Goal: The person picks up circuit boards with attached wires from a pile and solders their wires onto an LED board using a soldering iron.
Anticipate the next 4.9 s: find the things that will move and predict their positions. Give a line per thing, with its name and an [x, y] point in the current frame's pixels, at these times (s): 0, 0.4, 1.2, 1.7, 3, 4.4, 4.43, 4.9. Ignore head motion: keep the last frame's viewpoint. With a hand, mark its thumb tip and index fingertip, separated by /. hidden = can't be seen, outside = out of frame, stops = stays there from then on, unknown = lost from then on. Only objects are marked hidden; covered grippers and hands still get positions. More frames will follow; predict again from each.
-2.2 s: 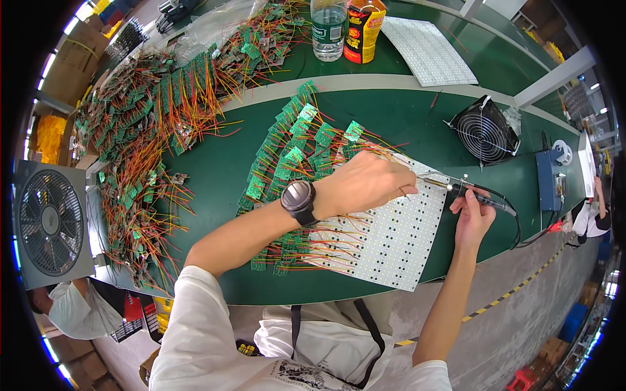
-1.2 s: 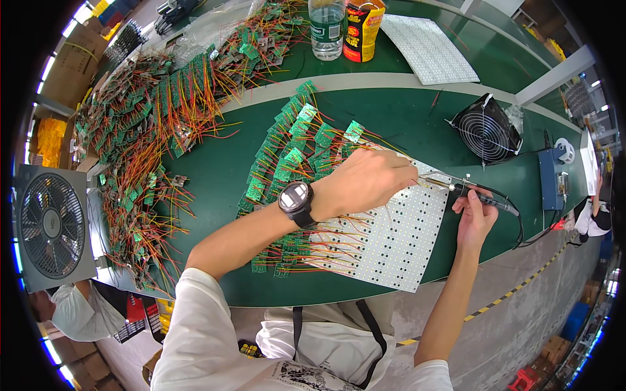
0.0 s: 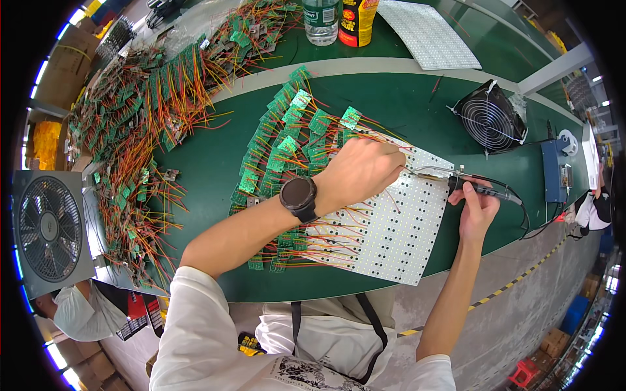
left hand: [397, 169]/[394, 167] [397, 169]/[394, 167] [400, 187]/[399, 174] [398, 195]/[397, 189] [395, 173]/[396, 168] [394, 173]/[398, 166] [393, 173]/[398, 165] [253, 146]/[250, 139]

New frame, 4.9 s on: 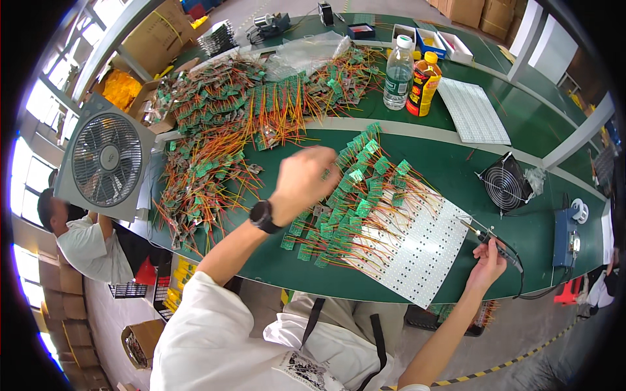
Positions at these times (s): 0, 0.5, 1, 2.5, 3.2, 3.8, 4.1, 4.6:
green circuit board with wires: hidden [255, 141] [254, 158] [413, 199] hidden hidden hidden hidden
left hand: [332, 167]/[332, 161] [264, 144]/[256, 140] [262, 163]/[258, 153] [434, 204]/[436, 205] [422, 221]/[419, 220] stops
right hand: [494, 240]/[493, 234] [489, 235]/[487, 232] [487, 234]/[485, 232] [490, 240]/[488, 235] [487, 242]/[488, 236] [476, 244]/[480, 235] stops

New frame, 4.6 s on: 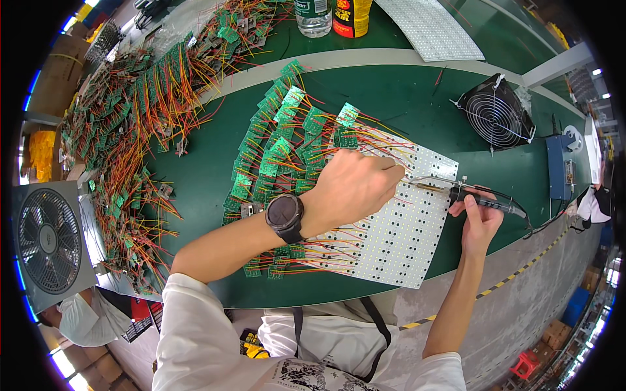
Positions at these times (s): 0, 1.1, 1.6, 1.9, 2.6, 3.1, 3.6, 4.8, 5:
soldering iron: [478, 197] [483, 197] [482, 199] [482, 200] [480, 200] [479, 199] [480, 198] [482, 185] [480, 182]
left hand: [389, 183]/[388, 178] [404, 202]/[397, 188] [394, 196]/[399, 189] [386, 188]/[386, 184] [385, 191]/[383, 186] [385, 191]/[383, 187] [386, 191]/[383, 187] [157, 214]/[152, 216] [166, 174]/[155, 185]

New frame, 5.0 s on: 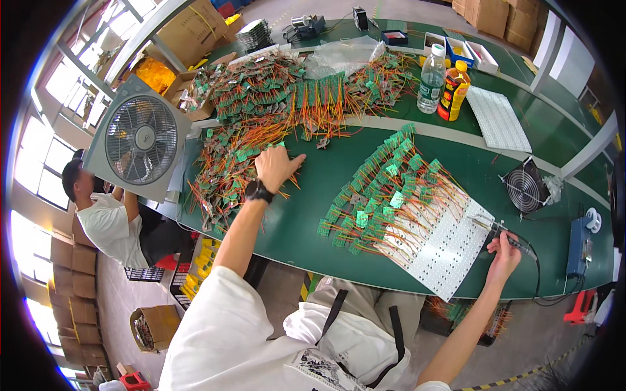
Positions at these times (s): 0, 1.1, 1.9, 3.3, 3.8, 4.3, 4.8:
green circuit board with wires: hidden [287, 226] [403, 196] hidden hidden hidden hidden
left hand: [297, 155]/[282, 158] [287, 220]/[295, 218] [423, 195]/[425, 190] [442, 221]/[447, 216] [449, 209]/[445, 207] [445, 224]/[447, 219] [443, 224]/[445, 219]
right hand: [505, 234]/[504, 230] [507, 236]/[506, 231] [506, 238]/[506, 234] [507, 245]/[509, 239] [507, 245]/[510, 239] [505, 245]/[508, 239] [500, 247]/[503, 240]

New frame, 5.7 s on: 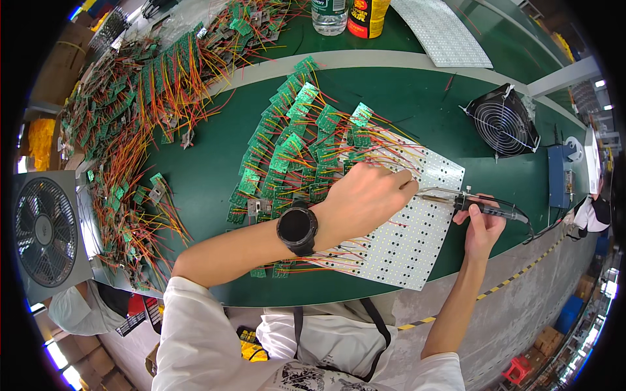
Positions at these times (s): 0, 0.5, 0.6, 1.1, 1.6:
left hand: [392, 199]/[396, 190] [393, 199]/[398, 189] [398, 203]/[401, 191] [396, 217]/[397, 205] [398, 209]/[407, 201]

